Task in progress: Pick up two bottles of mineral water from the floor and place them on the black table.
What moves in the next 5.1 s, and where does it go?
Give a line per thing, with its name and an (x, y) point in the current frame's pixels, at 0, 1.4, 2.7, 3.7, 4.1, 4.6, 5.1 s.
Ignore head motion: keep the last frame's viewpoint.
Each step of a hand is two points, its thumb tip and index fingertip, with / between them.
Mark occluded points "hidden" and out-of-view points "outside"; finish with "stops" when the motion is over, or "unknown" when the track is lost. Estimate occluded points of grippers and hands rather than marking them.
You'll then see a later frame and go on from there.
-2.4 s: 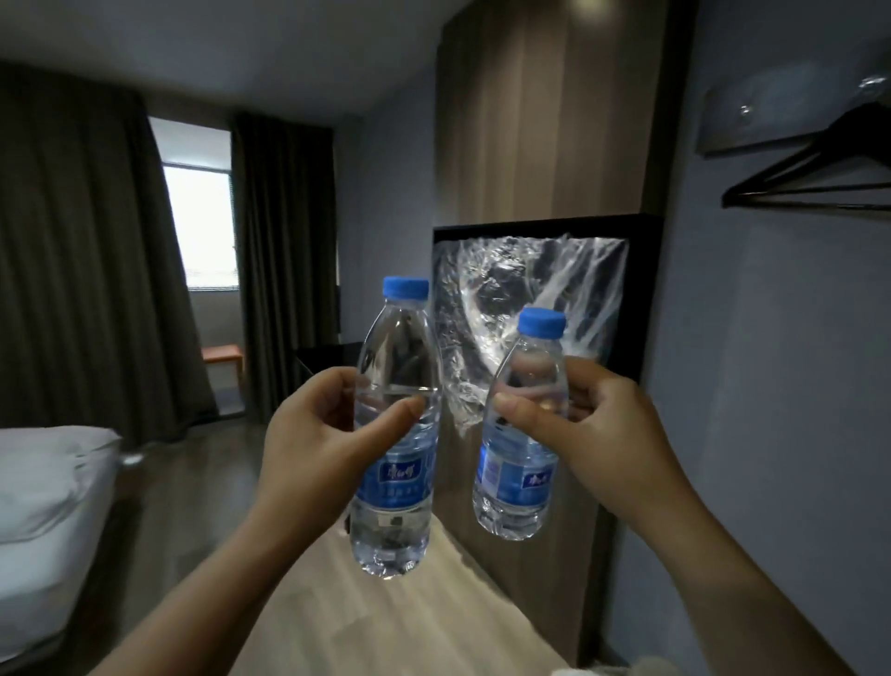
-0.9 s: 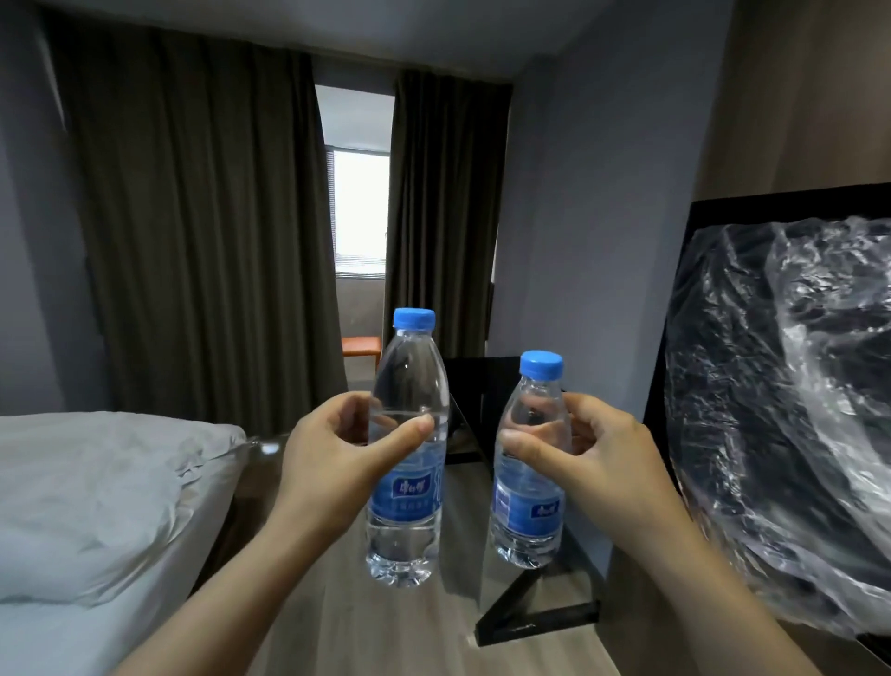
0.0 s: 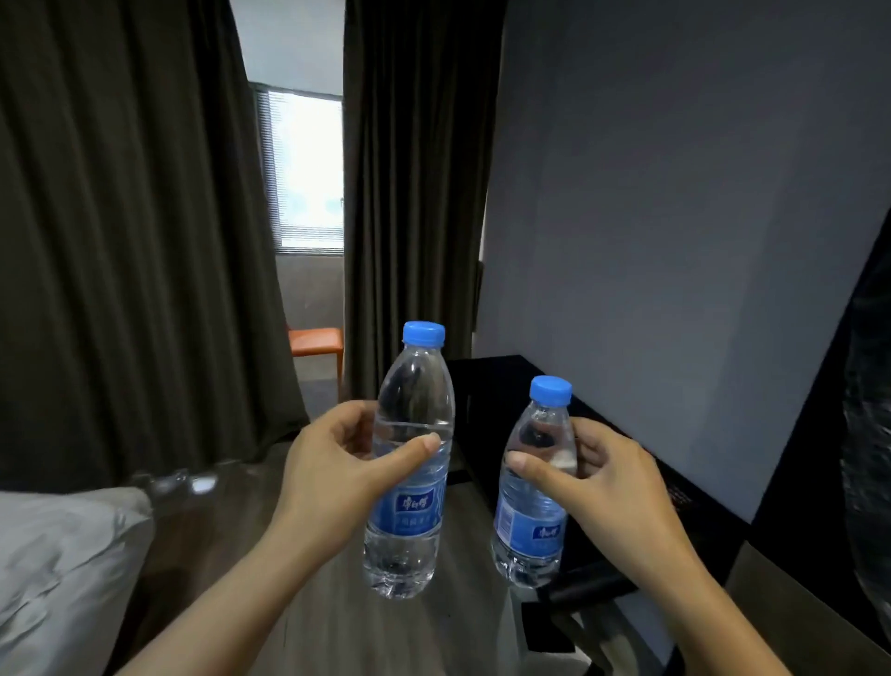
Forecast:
tall blue-capped water bottle: (411, 461) (437, 337) (481, 381) (479, 385) (479, 385) (484, 374) (484, 374)
short blue-capped water bottle: (536, 484) (470, 360) (494, 401) (495, 406) (496, 402) (498, 392) (498, 392)
left hand: (435, 448)/(409, 420) (446, 331)/(444, 339) (494, 384)/(487, 383) (492, 387)/(484, 389) (490, 387)/(482, 387) (493, 375)/(502, 376) (501, 391)/(518, 397)
right hand: (513, 464)/(526, 440) (468, 350)/(478, 358) (501, 395)/(501, 403) (499, 396)/(510, 410) (498, 394)/(509, 409) (496, 389)/(514, 399) (496, 408)/(513, 415)

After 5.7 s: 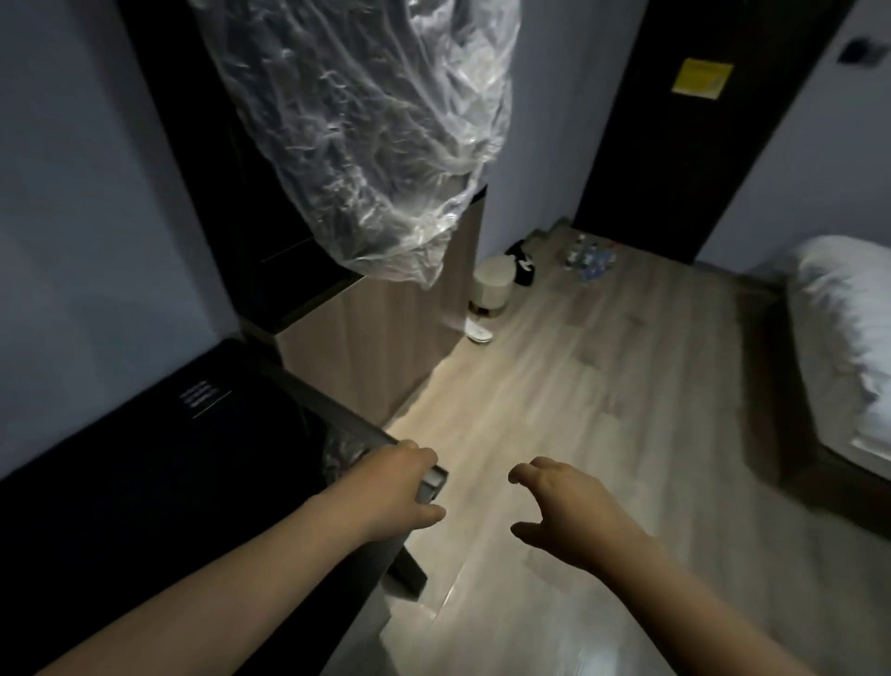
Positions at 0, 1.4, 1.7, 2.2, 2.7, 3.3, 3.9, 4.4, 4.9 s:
left hand: (449, 505)/(432, 468) (662, 243)/(650, 234) (652, 211)/(642, 206) (661, 185)/(654, 181) (665, 169)/(657, 168) (657, 152)/(652, 152) (656, 164)/(649, 165) (628, 206)/(622, 205) (602, 256)/(596, 252)
right hand: (508, 519)/(505, 468) (694, 247)/(692, 240) (680, 216)/(678, 212) (684, 189)/(682, 188) (681, 173)/(679, 169) (671, 161)/(671, 159) (671, 167)/(667, 166) (644, 206)/(640, 204) (619, 256)/(618, 251)

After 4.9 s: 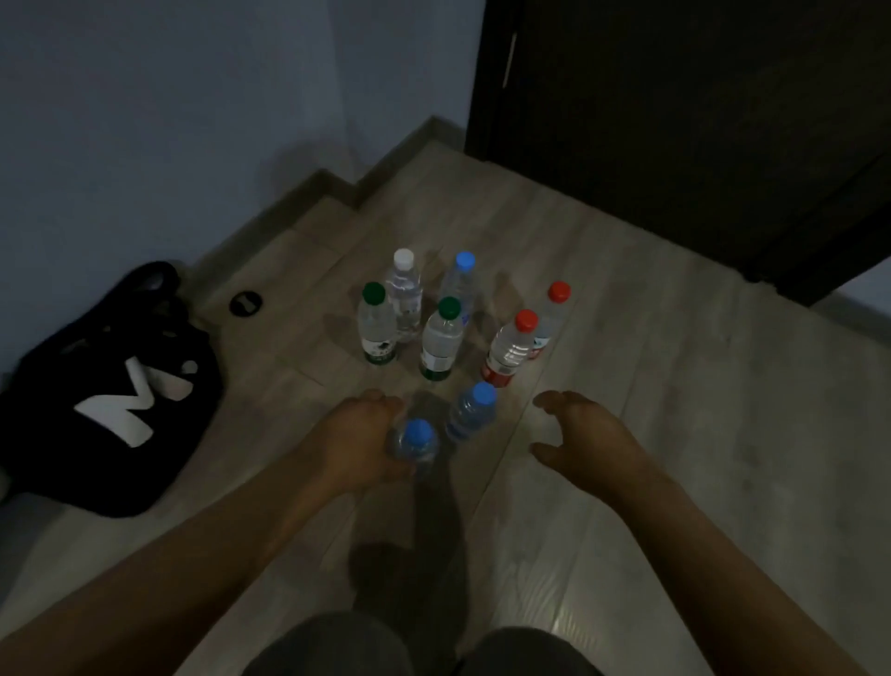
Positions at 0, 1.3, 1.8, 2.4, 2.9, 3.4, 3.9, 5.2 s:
tall blue-capped water bottle: (415, 445) (414, 439) (391, 425) hidden hidden hidden hidden hidden
tall blue-capped water bottle: (471, 414) (474, 408) (534, 377) hidden hidden hidden hidden hidden
left hand: (415, 470)/(405, 407) (434, 464)/(430, 429) (417, 424)/(402, 413) unknown
right hand: (527, 446)/(532, 395) (462, 424)/(478, 382) (526, 402)/(544, 335) unknown

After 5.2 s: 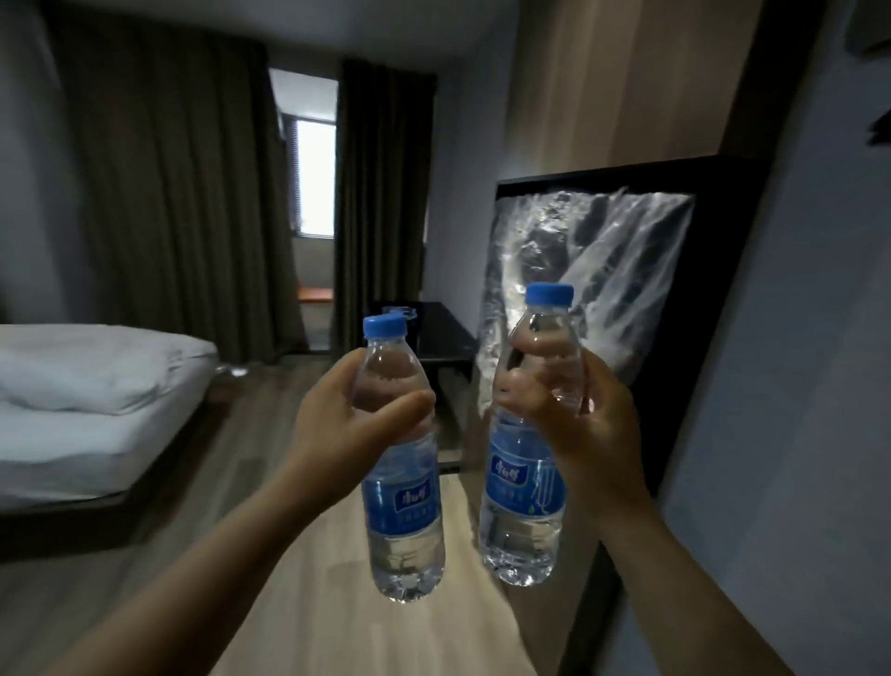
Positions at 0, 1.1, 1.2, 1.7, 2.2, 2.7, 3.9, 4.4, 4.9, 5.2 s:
tall blue-capped water bottle: (398, 460) (277, 311) (284, 302) (286, 281) (288, 267) (300, 260) (350, 259) (369, 268) (390, 290) (399, 302)
tall blue-capped water bottle: (532, 438) (327, 298) (331, 291) (319, 275) (311, 261) (321, 255) (363, 260) (378, 272) (397, 295) (406, 304)
left hand: (427, 398)/(412, 374) (290, 283)/(280, 271) (294, 277)/(287, 265) (295, 261)/(288, 251) (296, 254)/(291, 245) (306, 247)/(303, 242) (358, 254)/(357, 250) (378, 265)/(379, 264) (400, 287)/(401, 289) (410, 300)/(410, 302)
right hand: (510, 383)/(520, 357) (322, 278)/(330, 274) (326, 272)/(334, 269) (316, 262)/(323, 260) (310, 252)/(317, 251) (320, 247)/(325, 247) (368, 257)/(370, 257) (384, 271)/(386, 272) (403, 292)/(408, 297) (412, 303)/(415, 305)

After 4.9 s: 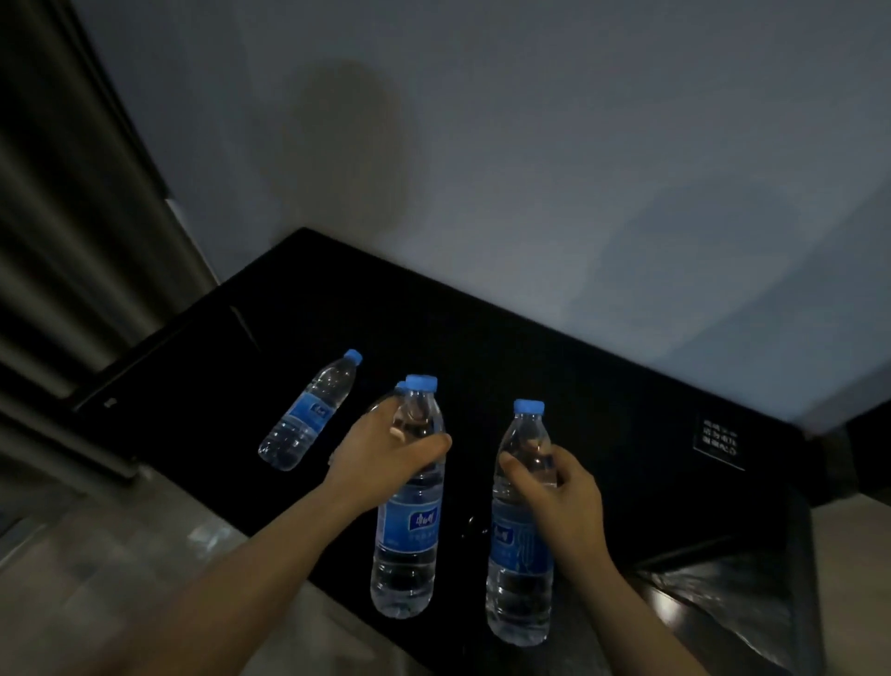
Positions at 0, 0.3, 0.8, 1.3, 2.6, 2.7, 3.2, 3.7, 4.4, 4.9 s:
tall blue-capped water bottle: (409, 499) (430, 464) (428, 446) (434, 446) (431, 436) (431, 436) (431, 436) (431, 436) hidden hidden
tall blue-capped water bottle: (522, 524) (528, 486) (511, 473) (510, 480) (506, 485) (506, 485) (506, 485) (506, 485) hidden hidden
left hand: (448, 435)/(429, 424) (464, 417)/(448, 413) (463, 411)/(446, 402) (473, 415)/(453, 404) (465, 420)/(455, 390) (461, 425)/(460, 390) (505, 478)/(520, 447) outside unknown
right hand: (505, 462)/(517, 450) (509, 438)/(522, 434) (498, 433)/(512, 434) (495, 436)/(513, 449) (507, 465)/(541, 453) (509, 471)/(541, 448) (553, 533)/(584, 502) outside unknown

